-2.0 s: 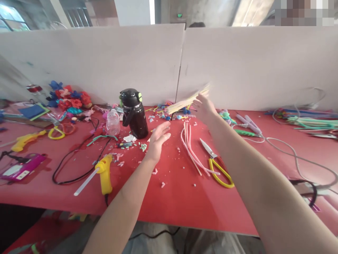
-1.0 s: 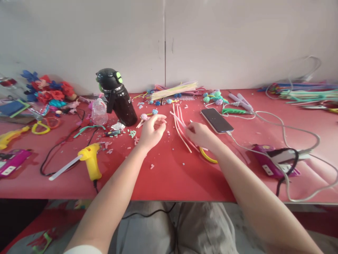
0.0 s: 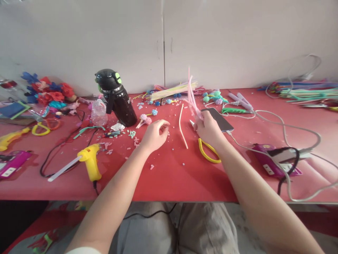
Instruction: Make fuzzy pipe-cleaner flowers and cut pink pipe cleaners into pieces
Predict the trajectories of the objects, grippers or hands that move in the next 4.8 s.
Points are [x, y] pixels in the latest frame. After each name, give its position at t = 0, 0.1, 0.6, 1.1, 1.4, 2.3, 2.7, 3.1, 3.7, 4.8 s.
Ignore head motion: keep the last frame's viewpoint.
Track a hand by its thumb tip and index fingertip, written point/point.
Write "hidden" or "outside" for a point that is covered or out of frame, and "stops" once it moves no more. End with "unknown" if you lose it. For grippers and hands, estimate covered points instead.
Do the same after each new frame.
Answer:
bunch of pink pipe cleaners: [195, 106] [190, 113] [173, 109] [154, 125] [155, 142] [168, 155] [169, 154] [197, 170] [173, 168] [184, 175]
left hand: [167, 129]/[170, 127] [168, 129]/[172, 128] [171, 119]/[174, 119] [157, 110]/[162, 111] [157, 113]/[160, 112] [186, 134]/[186, 140] [182, 131]/[177, 133] [170, 121]/[169, 124] [183, 137]/[174, 128] [175, 125]/[173, 128]
right hand: [196, 121]/[195, 122] [194, 120]/[196, 124] [183, 124]/[184, 129] [165, 150]/[175, 153] [169, 177]/[170, 188] [181, 119]/[188, 132] [182, 119]/[184, 129] [181, 128]/[187, 135] [175, 128]/[179, 137] [167, 141]/[186, 145]

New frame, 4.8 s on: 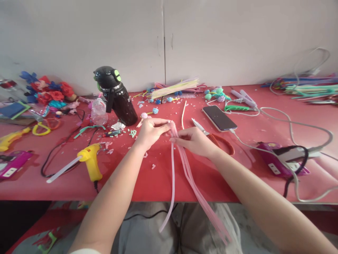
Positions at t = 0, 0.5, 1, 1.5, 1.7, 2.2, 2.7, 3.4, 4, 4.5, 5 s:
bunch of pink pipe cleaners: [188, 176] [189, 174] [189, 176] [190, 177] [192, 176] [193, 177] [193, 180] [194, 186] [192, 187] [190, 190] [184, 193]
left hand: [177, 124]/[175, 127] [174, 124]/[171, 126] [179, 130]/[176, 130] [180, 130]/[177, 130] [179, 128]/[176, 128] [180, 132]/[176, 132] [180, 141]/[180, 142] [183, 144]/[181, 143] [181, 144]/[182, 144] [180, 148]/[182, 147] [178, 153]/[181, 152]
right hand: [169, 140]/[188, 144] [172, 136]/[189, 143] [170, 137]/[178, 143] [170, 137]/[181, 143] [171, 136]/[183, 143] [173, 139]/[182, 143] [177, 134]/[180, 138] [179, 135]/[184, 138] [180, 134]/[183, 139] [177, 136]/[192, 141] [180, 143]/[189, 147]

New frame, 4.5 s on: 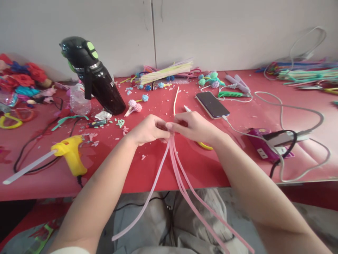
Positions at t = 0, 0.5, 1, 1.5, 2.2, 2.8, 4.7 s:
bunch of pink pipe cleaners: [180, 180] [174, 183] [172, 184] [173, 171] [169, 169] [164, 163] [144, 120]
left hand: [170, 137]/[171, 136] [168, 143]/[171, 142] [169, 142]/[172, 141] [171, 123]/[168, 123] [173, 120]/[172, 127] [172, 115]/[169, 125] [175, 112]/[166, 116]
right hand: [166, 125]/[183, 130] [170, 133]/[179, 137] [170, 132]/[180, 136] [161, 133]/[181, 136] [159, 133]/[172, 139] [172, 120]/[178, 124] [180, 99]/[192, 115]

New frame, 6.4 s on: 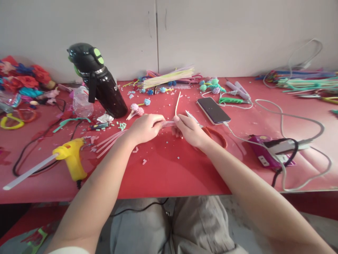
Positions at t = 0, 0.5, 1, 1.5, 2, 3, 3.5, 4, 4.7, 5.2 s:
bunch of pink pipe cleaners: [136, 131] [135, 133] [133, 131] [125, 129] [123, 128] [127, 129] [119, 125] [120, 131] stops
large scissors with yellow and red handles: [208, 133] [208, 133] [208, 133] [203, 133] [198, 122] [182, 130] [191, 120] [191, 119] [194, 114] [194, 114]
left hand: [166, 123]/[162, 131] [169, 125]/[158, 132] [164, 125]/[158, 132] [157, 116]/[152, 125] [150, 106]/[149, 116] [152, 106]/[148, 117] [140, 96]/[139, 109] [144, 111]/[143, 119] [142, 113]/[142, 121] [144, 109]/[142, 119]
right hand: [173, 117]/[175, 131] [170, 117]/[179, 131] [175, 118]/[184, 127] [208, 142]/[212, 139] [197, 131]/[204, 124] [170, 133]/[186, 134] [181, 123]/[196, 126] [181, 119]/[189, 125] [185, 114]/[189, 121] [183, 115]/[189, 122]

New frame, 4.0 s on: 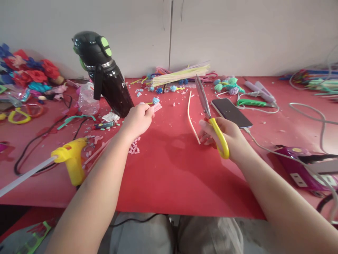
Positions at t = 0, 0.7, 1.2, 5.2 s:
large scissors with yellow and red handles: [212, 122] [217, 116] [216, 116] [204, 129]
right hand: [196, 122]/[204, 128] [203, 115]/[205, 124] [200, 117]/[205, 124] [190, 128]/[205, 146]

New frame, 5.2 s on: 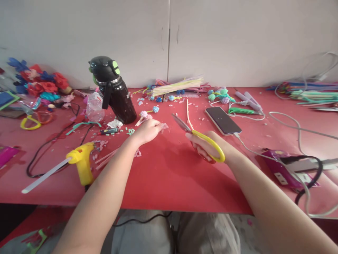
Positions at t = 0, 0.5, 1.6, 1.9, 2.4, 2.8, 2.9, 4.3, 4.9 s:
bunch of pink pipe cleaners: hidden [142, 145] [134, 135] [136, 135] [137, 136] [138, 143] [138, 143] [145, 145] [144, 145]
large scissors with yellow and red handles: [197, 135] [199, 124] [190, 138] [189, 139] [191, 141] [197, 145] [197, 144] [197, 126] [193, 127]
right hand: [186, 134]/[199, 149] [177, 132]/[189, 136] [178, 143]/[197, 145] [178, 144]/[194, 146] [183, 145]/[198, 150] [191, 152]/[204, 159] unknown

